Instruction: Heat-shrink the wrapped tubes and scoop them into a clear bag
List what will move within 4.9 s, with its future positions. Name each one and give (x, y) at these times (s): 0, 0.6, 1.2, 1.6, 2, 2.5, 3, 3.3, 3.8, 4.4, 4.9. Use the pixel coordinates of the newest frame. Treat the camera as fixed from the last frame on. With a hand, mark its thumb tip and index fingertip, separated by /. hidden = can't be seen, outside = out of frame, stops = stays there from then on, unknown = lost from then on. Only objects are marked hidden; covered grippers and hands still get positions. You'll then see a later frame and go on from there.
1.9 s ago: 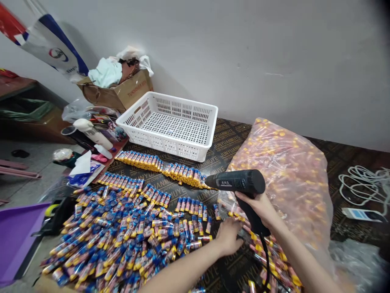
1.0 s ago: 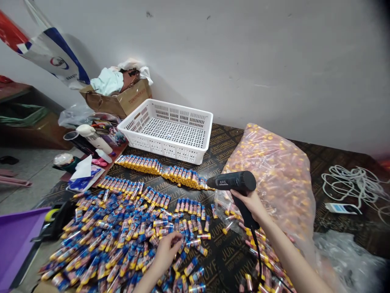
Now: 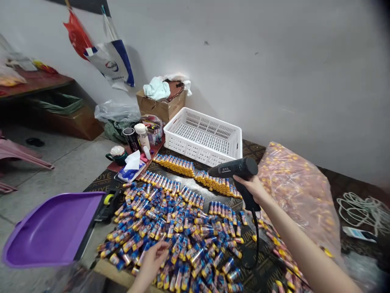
black heat gun: (239, 173) (209, 157) (183, 144) (168, 143) (174, 144) (206, 153) (221, 162) (206, 152) (231, 161) (220, 162) (223, 174)
left hand: (170, 250)/(169, 247) (131, 228)/(133, 228) (126, 221)/(128, 224) (121, 224)/(123, 228) (124, 223)/(127, 226) (132, 223)/(133, 225) (152, 221)/(152, 222) (168, 195)/(170, 195) (192, 160)/(188, 157) (182, 160)/(174, 152) (171, 167)/(169, 166)
right hand: (234, 177)/(235, 178) (203, 161)/(207, 161) (178, 148)/(182, 147) (163, 148)/(166, 146) (169, 149)/(172, 147) (202, 156)/(204, 154) (216, 164)/(217, 163) (202, 155)/(202, 154) (226, 161)/(229, 159) (215, 163)/(216, 162) (218, 177)/(219, 174)

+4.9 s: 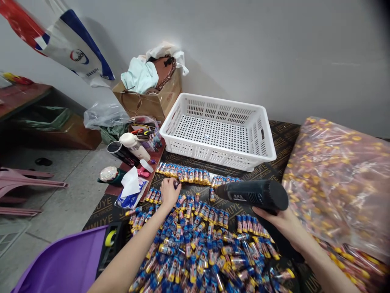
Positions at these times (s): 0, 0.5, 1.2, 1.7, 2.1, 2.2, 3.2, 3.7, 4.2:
black heat gun: (260, 199) (238, 212) (229, 204) (211, 205) (197, 193) (189, 185) (223, 169) (178, 160) (221, 169)
left hand: (179, 183)/(176, 180) (195, 176)/(189, 169) (159, 209)/(160, 207) (151, 246)/(153, 246) (146, 250)/(148, 249) (143, 252)/(146, 249) (149, 247)/(151, 246) (138, 256)/(141, 253) (149, 243)/(151, 241)
right hand: (254, 208)/(252, 195) (235, 221)/(232, 208) (223, 213)/(223, 199) (207, 219)/(207, 205) (191, 207)/(194, 195) (183, 195)/(186, 186) (217, 176)/(219, 168) (172, 170)/(176, 162) (216, 177)/(218, 168)

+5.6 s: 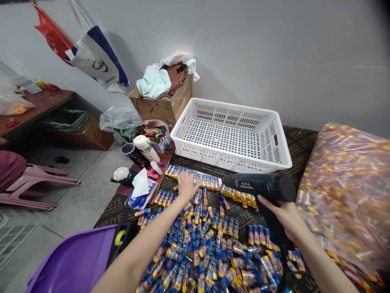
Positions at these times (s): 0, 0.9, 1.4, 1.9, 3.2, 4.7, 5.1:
black heat gun: (267, 190) (207, 171) (190, 168) (237, 190) outside (388, 230) (330, 212)
left hand: (198, 183)/(194, 177) (175, 208)/(172, 197) (160, 237)/(161, 228) (161, 249)/(164, 240) (256, 248)/(257, 244) (243, 256)/(238, 246) (230, 285)/(225, 272)
right hand: (258, 197)/(258, 191) (203, 179)/(204, 176) (186, 177)/(187, 171) (233, 202)/(233, 194) outside outside/(374, 230) (331, 227)/(312, 209)

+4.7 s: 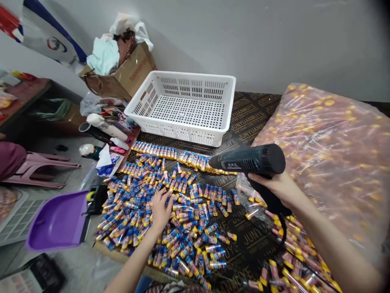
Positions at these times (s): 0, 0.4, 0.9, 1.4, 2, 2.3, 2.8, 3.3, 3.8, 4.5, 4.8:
black heat gun: (255, 166) (215, 157) (232, 191) (288, 183) (232, 163) (238, 158) (300, 182) (243, 166) (199, 153) (279, 179) (265, 171)
left hand: (172, 199)/(172, 193) (157, 215)/(158, 209) (159, 220)/(160, 215) (161, 222)/(163, 216) (162, 220)/(165, 216) (186, 184)/(189, 181) (211, 182)/(210, 176) (191, 176)/(189, 169) (169, 207)/(169, 202) (171, 210)/(172, 206) (173, 205)/(173, 201)
right hand: (250, 175)/(251, 168) (209, 166)/(209, 157) (229, 203)/(229, 189) (277, 188)/(279, 185) (226, 171)/(228, 161) (230, 166)/(233, 156) (287, 187)/(291, 184) (238, 172)/(239, 163) (194, 161)/(195, 155) (271, 184)/(271, 182) (259, 176)/(259, 171)

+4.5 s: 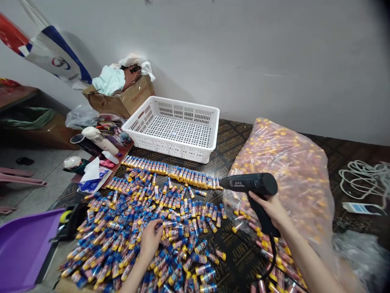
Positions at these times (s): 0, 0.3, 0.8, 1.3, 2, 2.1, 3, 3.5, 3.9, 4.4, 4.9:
black heat gun: (255, 188) (244, 181) (196, 162) (270, 189) (257, 188) (252, 187) (203, 170) (230, 190) (201, 186) (255, 207) (223, 203)
left hand: (163, 225)/(163, 221) (164, 219)/(164, 216) (162, 216)/(163, 213) (195, 177)/(196, 174) (196, 175)/(189, 166) (194, 177)/(188, 171) (168, 175)/(170, 173) (172, 185)/(169, 185) (145, 218)/(146, 219) (188, 197)/(196, 193) (167, 219)/(172, 216)
right hand: (249, 192)/(249, 191) (240, 185)/(240, 182) (193, 167)/(192, 163) (263, 193)/(266, 191) (251, 193)/(253, 192) (246, 192)/(248, 190) (197, 176)/(198, 170) (225, 197)/(226, 190) (197, 194)/(197, 186) (249, 213)/(251, 203) (218, 211)/(219, 201)

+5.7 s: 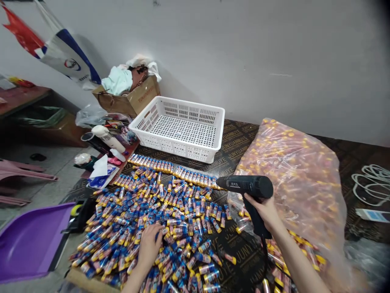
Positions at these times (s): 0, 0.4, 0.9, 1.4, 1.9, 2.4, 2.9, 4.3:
black heat gun: (250, 190) (206, 173) (240, 186) (268, 197) (250, 194) (233, 187) (219, 177) (225, 182)
left hand: (162, 230)/(164, 229) (145, 236)/(148, 234) (176, 187)/(179, 187) (213, 190)/(214, 189) (208, 186)/(206, 180) (192, 182)/(190, 176) (196, 190)/(195, 190) (178, 172)/(180, 168)
right hand: (244, 194)/(245, 189) (199, 178)/(201, 175) (232, 190)/(237, 185) (261, 200)/(265, 200) (245, 197)/(249, 191) (228, 192)/(230, 187) (213, 182)/(216, 176) (222, 186)/(224, 179)

